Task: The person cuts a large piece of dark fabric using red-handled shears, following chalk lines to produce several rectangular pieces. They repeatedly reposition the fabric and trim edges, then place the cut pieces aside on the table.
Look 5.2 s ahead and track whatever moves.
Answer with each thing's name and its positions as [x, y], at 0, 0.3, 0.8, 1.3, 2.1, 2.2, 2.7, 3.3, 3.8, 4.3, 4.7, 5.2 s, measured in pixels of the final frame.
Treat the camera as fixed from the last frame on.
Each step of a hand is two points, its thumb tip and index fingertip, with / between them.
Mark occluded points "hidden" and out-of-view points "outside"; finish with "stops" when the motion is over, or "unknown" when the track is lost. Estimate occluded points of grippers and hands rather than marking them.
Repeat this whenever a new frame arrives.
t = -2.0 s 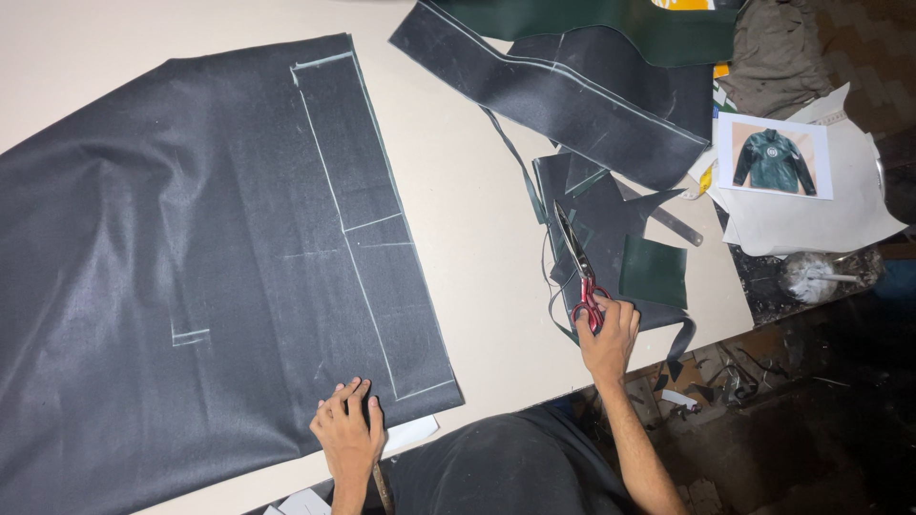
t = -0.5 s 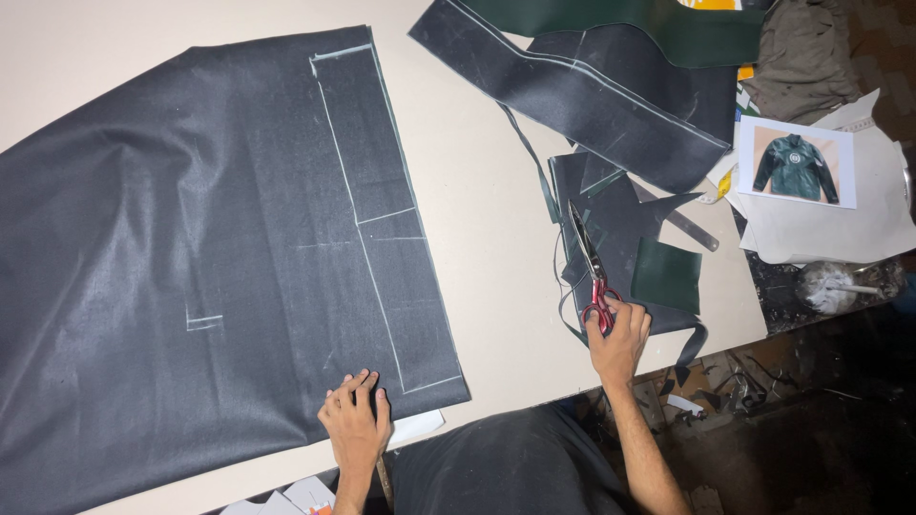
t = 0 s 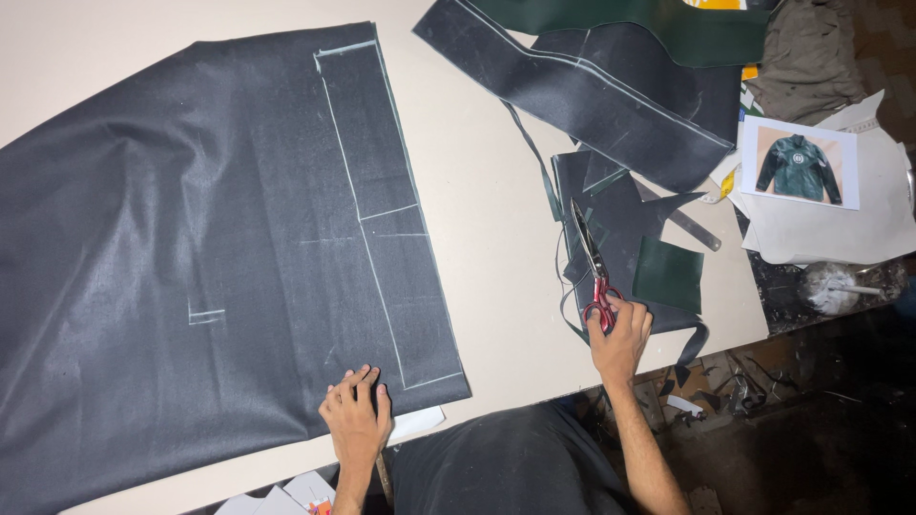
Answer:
long green leather strip with dark backing: [572, 94] [572, 94] [572, 94] [572, 94] [572, 94] [572, 94] [572, 94] [572, 94] [570, 114] [516, 251] [512, 230] [543, 241]
left hand: [381, 389]/[373, 372] [381, 389]/[373, 372] [381, 389]/[374, 373] [382, 389]/[374, 373] [382, 389]/[373, 373] [382, 389]/[374, 373] [381, 390]/[374, 374] [383, 392]/[375, 377] [409, 355]/[411, 344] [475, 186]/[494, 188] [479, 110]/[475, 92] [527, 371]/[553, 374]
right hand: [595, 314]/[609, 300] [595, 314]/[610, 301] [595, 314]/[610, 301] [595, 313]/[610, 301] [595, 314]/[610, 301] [595, 314]/[611, 301] [595, 315]/[610, 302] [661, 151]/[696, 115] [664, 162]/[656, 154] [571, 364]/[562, 336] [556, 367]/[552, 352] [521, 84]/[505, 69]

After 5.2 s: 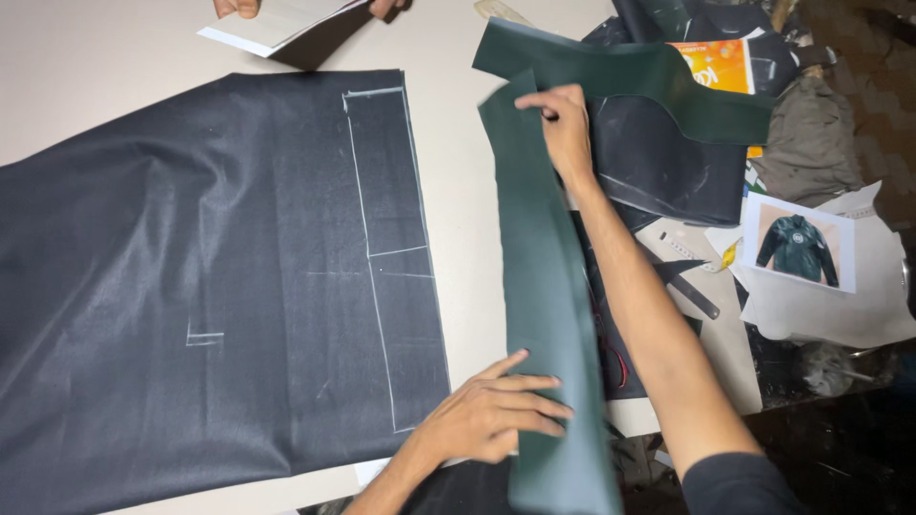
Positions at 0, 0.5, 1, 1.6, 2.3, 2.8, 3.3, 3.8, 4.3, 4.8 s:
long green leather strip with dark backing: [551, 293] [480, 280] [482, 267] [475, 245] [493, 293] stops
white rectangular cardboard pattern: [283, 20] [283, 20] [283, 20] [283, 20] [283, 20] [283, 20] [283, 20] [283, 20] [511, 186] [521, 181]
left hand: [524, 421]/[551, 427] [473, 417]/[504, 405] [472, 421]/[501, 399] [473, 419]/[501, 390] [473, 420]/[502, 386] [473, 420]/[502, 388] [478, 422]/[503, 388] [471, 310]/[487, 288] [463, 240]/[493, 221] [466, 225]/[500, 216]
right hand: [537, 126]/[523, 111] [489, 297]/[488, 268] [485, 339]/[495, 295] [476, 223]/[458, 220] [503, 280]/[493, 266] [499, 297]/[496, 285] [500, 302]/[499, 285] [625, 350]/[626, 331] [664, 411]/[668, 401] [673, 447]/[689, 439]

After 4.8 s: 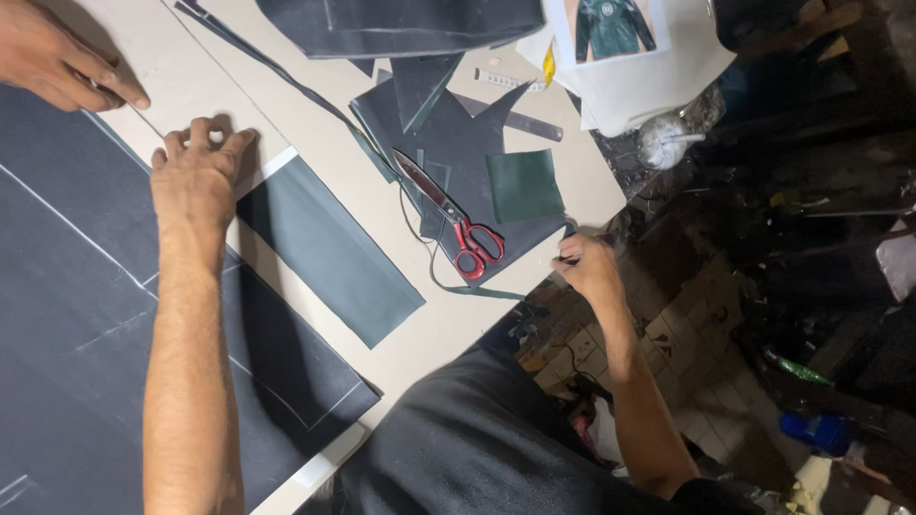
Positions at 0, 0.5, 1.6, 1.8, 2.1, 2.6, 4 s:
white rectangular cardboard pattern: [200, 86] [188, 82] [165, 97] [170, 103] [163, 105] [157, 114] [149, 112]
small white tailor's chalk: hidden hidden hidden hidden [486, 85] [281, 211] [329, 147]
left hand: [213, 167]/[250, 132] [197, 162]/[254, 118] [220, 173]/[265, 132] [233, 172]/[266, 140] [226, 176]/[264, 139] [232, 205]/[252, 153] [234, 206]/[254, 154]
right hand: [550, 262]/[560, 247] [545, 265]/[549, 260] [508, 147]/[509, 131] [488, 81]/[480, 59] [489, 89]/[484, 77] [285, 212]/[274, 204] [332, 152]/[314, 120]

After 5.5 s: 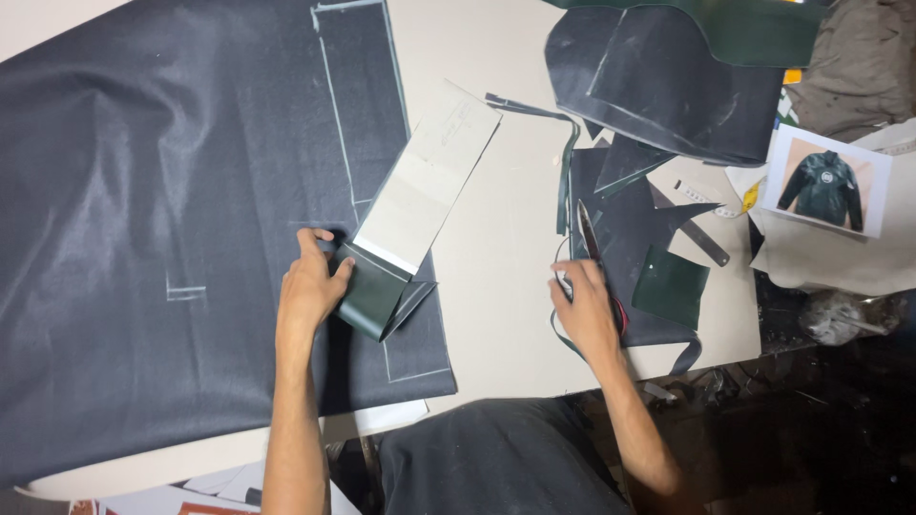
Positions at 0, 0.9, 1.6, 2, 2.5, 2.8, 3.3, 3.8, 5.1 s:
red-handled shears: [595, 262] [595, 262] [602, 276] [609, 293] [588, 375] [550, 381] [531, 338] [527, 336] [523, 323]
long green leather strip with dark backing: [375, 290] [402, 244] [387, 252] [521, 244] [510, 265] [508, 270] stops
white rectangular cardboard pattern: [429, 179] [579, 159] [636, 178] stops
left hand: [353, 258]/[323, 235] [339, 298]/[319, 289] [471, 203]/[468, 183] [638, 267]/[659, 222] [500, 314]/[495, 285] [503, 313]/[498, 292] [495, 312]/[504, 297] stops
right hand: [546, 280]/[551, 261] [638, 188]/[674, 174] [585, 325]/[604, 303] [602, 313]/[622, 299] [590, 413]/[592, 419] [554, 417]/[568, 436] [528, 366]/[534, 390] [522, 363]/[530, 389] [514, 351]/[530, 381]

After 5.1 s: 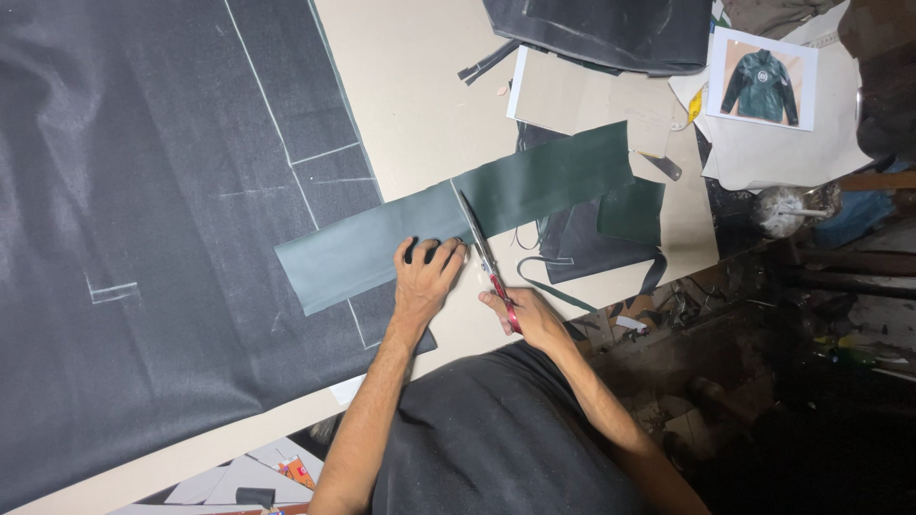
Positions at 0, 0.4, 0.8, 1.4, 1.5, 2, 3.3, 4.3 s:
red-handled shears: [488, 266] [489, 268] [481, 259] [470, 258] [475, 259] [534, 307] [639, 264] [630, 261]
long green leather strip with dark backing: [459, 210] [461, 212] [454, 217] [426, 243] [328, 282] [533, 241] outside hidden
green leather offcut with dark backing: hidden hidden hidden hidden [564, 175] [564, 175] outside [602, 0]
left hand: [453, 262]/[462, 246] [453, 265]/[463, 249] [450, 267]/[459, 253] [433, 264]/[432, 251] [407, 251]/[406, 240] [517, 175]/[515, 168] outside unknown
right hand: [483, 295]/[503, 322] [481, 297]/[500, 323] [473, 286]/[495, 313] [472, 286]/[487, 309] [477, 285]/[489, 306] [521, 329]/[535, 348] [625, 297]/[624, 313] [617, 287]/[623, 310]

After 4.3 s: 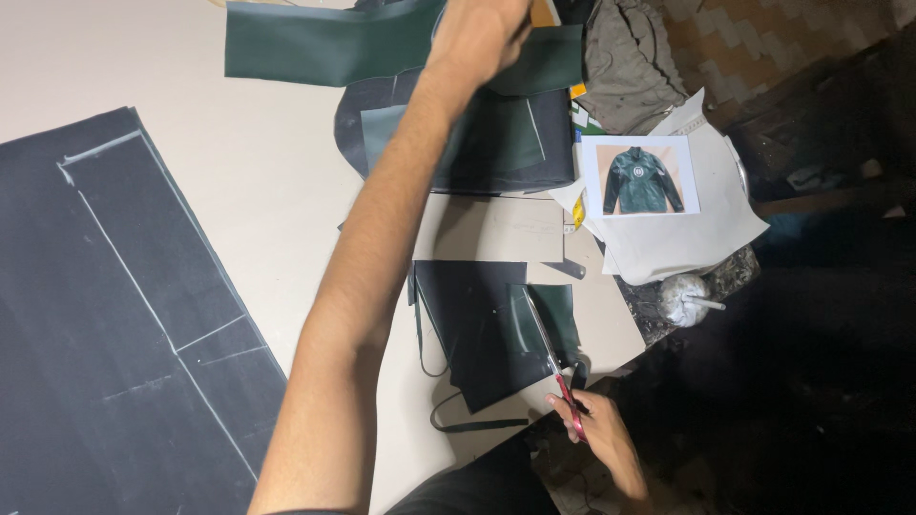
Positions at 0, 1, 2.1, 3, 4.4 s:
red-handled shears: [555, 368] [543, 365] [492, 362] [530, 411] [530, 411]
green leather offcut with dark backing: [465, 136] [385, 223] outside hidden outside
right hand: [548, 399]/[562, 420] [537, 386]/[555, 392] [502, 327]/[536, 317] [526, 273]/[547, 269] unknown

